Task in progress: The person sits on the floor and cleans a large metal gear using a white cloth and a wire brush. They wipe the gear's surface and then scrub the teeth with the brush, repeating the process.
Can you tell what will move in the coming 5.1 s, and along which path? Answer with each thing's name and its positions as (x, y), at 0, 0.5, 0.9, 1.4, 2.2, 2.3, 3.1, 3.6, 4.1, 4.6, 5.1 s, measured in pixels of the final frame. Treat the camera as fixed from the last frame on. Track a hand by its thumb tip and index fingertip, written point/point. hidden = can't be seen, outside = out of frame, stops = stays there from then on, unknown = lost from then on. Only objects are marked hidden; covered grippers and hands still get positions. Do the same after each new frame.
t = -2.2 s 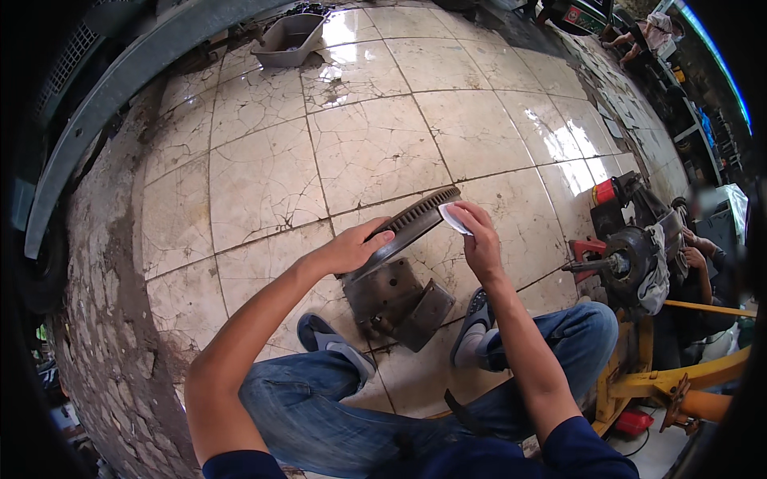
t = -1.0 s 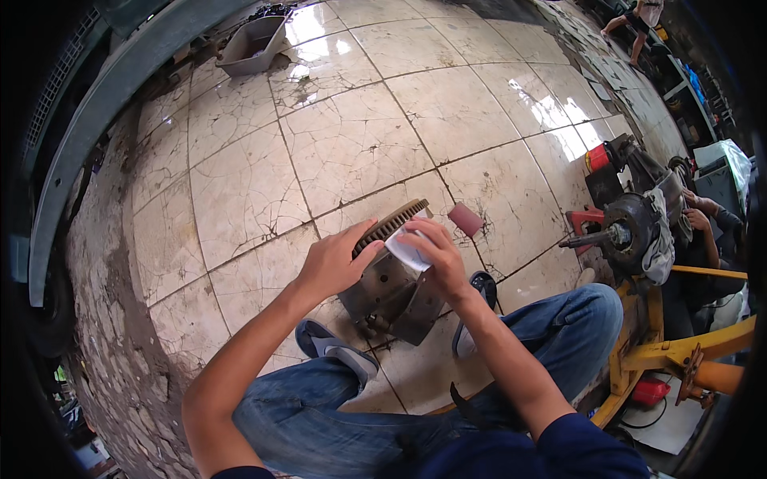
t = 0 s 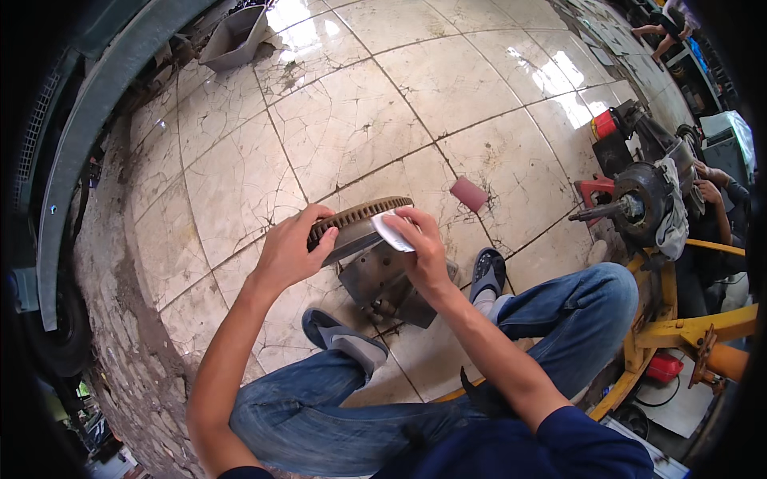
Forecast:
large toothed metal gear: (355, 228) (349, 228) (355, 225) (349, 225) (362, 224) (360, 226) (359, 219) (356, 225) (353, 221) (362, 214) (365, 212)
white-backed sandpaper piece: (393, 231) (386, 232) (409, 222) (364, 242) (437, 220) (432, 213) (406, 148) (397, 203) (359, 242) stops
left hand: (328, 233)/(331, 212) (324, 235)/(328, 212) (318, 234)/(327, 211) (314, 240)/(324, 214) (342, 222)/(348, 190) (350, 220)/(354, 181) (332, 262)/(315, 230) (345, 215)/(342, 205) (330, 212)/(339, 213) (336, 215)/(344, 216) (334, 206)/(342, 214)
right hand: (405, 241)/(387, 218) (396, 240)/(379, 221) (412, 238)/(403, 210) (379, 250)/(360, 230) (439, 228)/(432, 210) (431, 214)/(423, 193) (403, 159)/(393, 140) (420, 208)/(390, 188) (377, 249)/(348, 234) (363, 263)/(340, 246) (363, 281)/(341, 270)

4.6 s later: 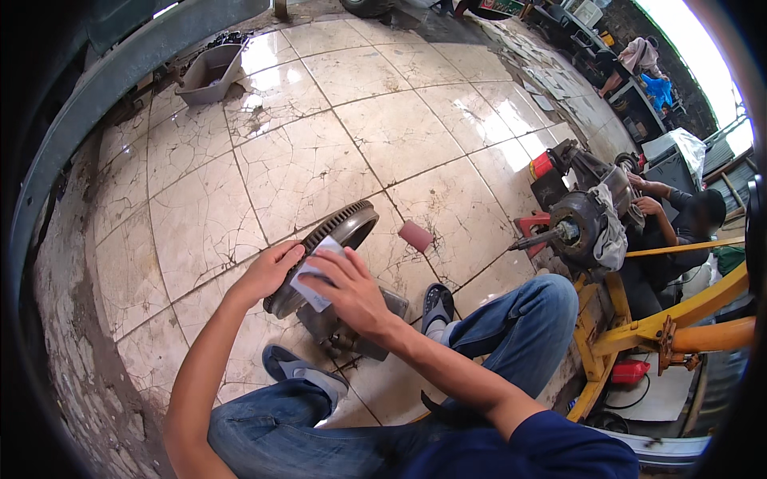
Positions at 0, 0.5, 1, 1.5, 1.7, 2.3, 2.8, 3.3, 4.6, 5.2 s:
white-backed sandpaper piece: (318, 274) (320, 276) (325, 272) (313, 277) (352, 249) (361, 236) (353, 246) (344, 278) (341, 248) (352, 249)
left hand: (301, 248)/(306, 251) (299, 241)/(305, 249) (307, 247)/(312, 245) (307, 244)/(309, 241) (315, 244)/(317, 243) (318, 243)/(320, 243) (314, 245)/(318, 246) (323, 254)/(324, 250) (309, 245)/(308, 253) (321, 249)/(319, 253)
right hand: (326, 291)/(306, 275) (325, 309)/(306, 299) (330, 298)/(307, 288) (322, 308)/(302, 302) (368, 262)/(342, 256) (377, 252)/(350, 246) (371, 259)/(340, 253) (355, 293)/(330, 292) (352, 269)/(328, 264) (364, 260)/(338, 256)

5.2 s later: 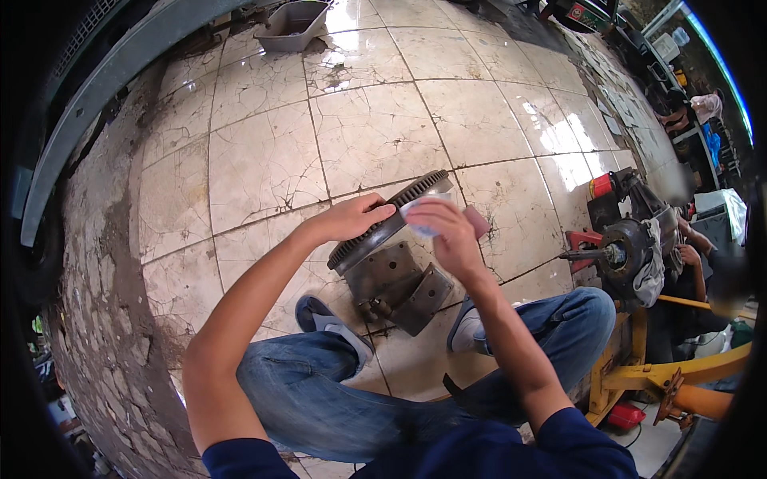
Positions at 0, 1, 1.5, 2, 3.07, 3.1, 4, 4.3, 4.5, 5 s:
large toothed metal gear: (388, 223) (386, 224) (393, 226) (391, 211) (402, 215) (400, 214) (401, 204) stops
white-backed sandpaper piece: (424, 216) (412, 227) (437, 220) (435, 202) (437, 214) (438, 212) (422, 219) (417, 217) (434, 208) (430, 209)
left hand: (392, 209)/(386, 214) (388, 191)/(386, 212) (397, 207)/(391, 217) (355, 244)/(349, 201) (377, 238)/(368, 202) (373, 236)/(365, 201) (381, 230)/(374, 193) (391, 240)/(386, 200) (391, 239)/(385, 200) (385, 245)/(384, 204)
right hand: (433, 230)/(410, 219) (423, 241)/(401, 233) (441, 232)/(425, 217) (444, 216)/(424, 200) (446, 225)/(430, 211) (445, 222)/(430, 208) (429, 233)/(411, 219) (425, 231)/(407, 216) (443, 220)/(426, 205) (438, 223)/(423, 204)

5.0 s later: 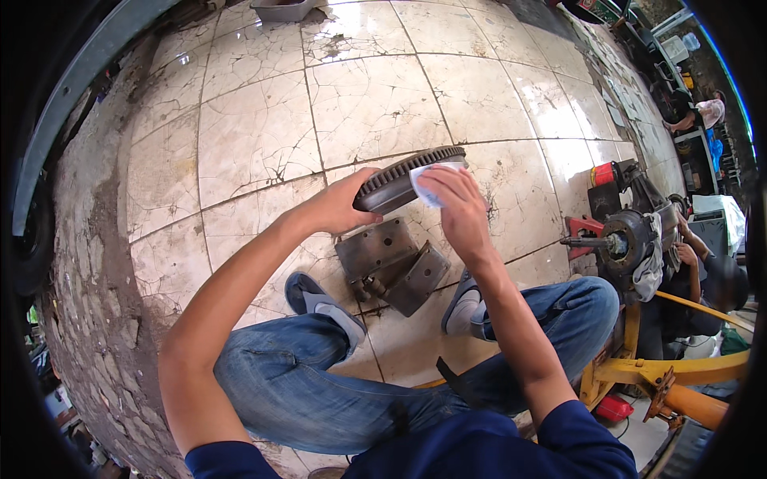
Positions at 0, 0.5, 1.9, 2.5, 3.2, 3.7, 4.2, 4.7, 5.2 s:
white-backed sandpaper piece: (431, 183) (438, 175) (437, 186) (412, 199) (416, 198) (417, 200) (415, 201) (413, 198) (425, 193)
right hand: (439, 199)/(423, 178) (451, 189)/(430, 170) (446, 202)/(429, 184) (431, 212)/(407, 200) (430, 214)/(409, 198) (429, 220)/(410, 202) (427, 221)/(409, 203) (426, 220)/(407, 202) (433, 214)/(418, 196)

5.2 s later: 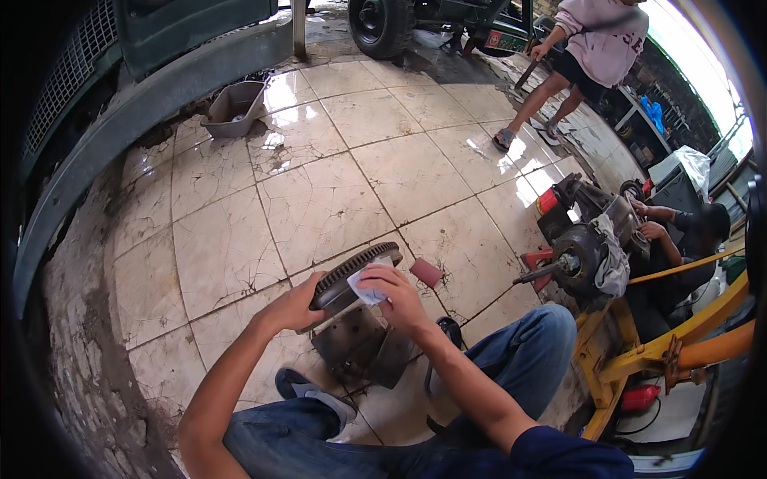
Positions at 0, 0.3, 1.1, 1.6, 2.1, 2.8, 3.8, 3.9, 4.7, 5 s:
white-backed sandpaper piece: (368, 284) (363, 289) (355, 291) (350, 290) (346, 340) stops
wooden wire brush: (529, 71) (529, 71) (529, 71) (529, 71) (529, 71) (450, 237) (449, 238) (447, 241) (414, 287) (459, 274)
left hand: (329, 314)/(325, 277) (329, 321)/(324, 279) (327, 315)/(322, 275) (324, 313)/(320, 272) (327, 311)/(319, 273) (332, 309)/(328, 269) (332, 311)/(328, 271) (334, 310)/(330, 270) (338, 309)/(328, 270) (346, 304)/(333, 266)
right hand: (376, 300)/(358, 290) (373, 302)/(355, 289) (369, 306)/(349, 293) (365, 302)/(344, 289) (386, 314)/(390, 298) (439, 261)/(458, 263) (447, 255)/(445, 252) (446, 258)/(444, 254) (437, 307)/(435, 293) (471, 284)/(475, 272)

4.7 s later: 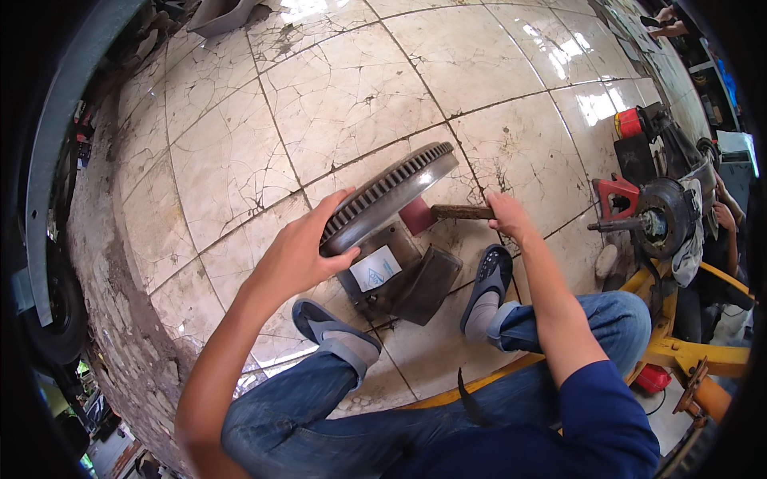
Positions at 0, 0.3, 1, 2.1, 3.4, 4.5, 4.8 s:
large toothed metal gear: (386, 199) (396, 192) (395, 222) (405, 189) (389, 195) (378, 204) (370, 205)
wooden wire brush: (470, 212) (531, 197) (434, 212) (444, 196) (396, 171) (423, 225) (398, 197)
left hand: (357, 254)/(346, 192) (370, 243)/(354, 184) (378, 267)/(369, 208) (416, 209)/(374, 180) (400, 215)/(363, 185) (367, 225)/(333, 193) (360, 227)/(331, 198)
right hand: (492, 222)/(491, 204) (539, 209)/(546, 193) (463, 239)/(468, 203) (459, 216)/(467, 177) (429, 190)/(432, 151) (449, 240)/(456, 198) (429, 216)/(434, 178)

